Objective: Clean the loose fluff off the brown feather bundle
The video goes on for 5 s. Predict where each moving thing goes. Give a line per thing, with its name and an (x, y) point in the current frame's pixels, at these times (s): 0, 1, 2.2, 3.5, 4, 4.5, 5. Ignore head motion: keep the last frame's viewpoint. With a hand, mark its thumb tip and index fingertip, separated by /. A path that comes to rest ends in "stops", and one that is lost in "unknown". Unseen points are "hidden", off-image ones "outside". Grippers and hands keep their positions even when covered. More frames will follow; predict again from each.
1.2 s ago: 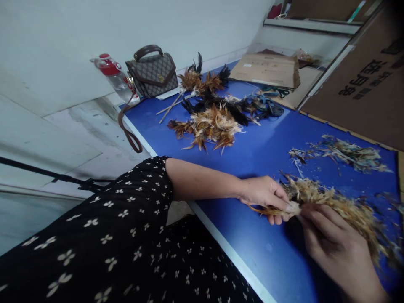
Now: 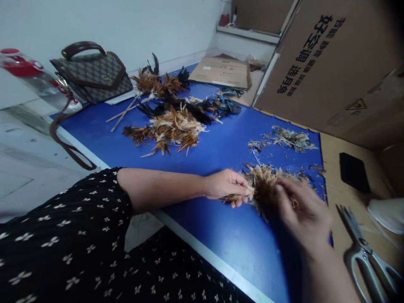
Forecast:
brown feather bundle: (264, 187) (262, 184) (254, 183) stops
left hand: (257, 194)/(248, 198) (254, 187)/(254, 190) (248, 191)/(251, 195) (255, 192)/(250, 193) (254, 199)/(249, 197) (246, 162)/(249, 164) (249, 170)/(250, 170)
right hand: (280, 192)/(278, 182) (270, 198)/(274, 192) (261, 195)/(258, 185) (256, 197)/(258, 194) (255, 195)/(257, 188) unknown

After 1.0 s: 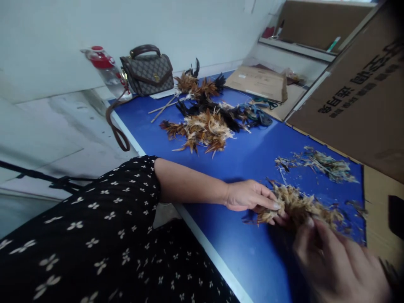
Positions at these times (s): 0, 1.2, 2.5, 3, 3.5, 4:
brown feather bundle: (292, 209) (281, 205) (283, 204) (281, 203) (282, 200) (284, 203)
left hand: (284, 210)/(281, 212) (277, 213)/(276, 217) (282, 215)/(275, 214) (282, 223)/(273, 218) (277, 181)/(280, 183) (280, 190)/(279, 190)
right hand: (297, 226)/(306, 222) (285, 220)/(283, 208) (281, 221)/(284, 218) (280, 218)/(284, 212) unknown

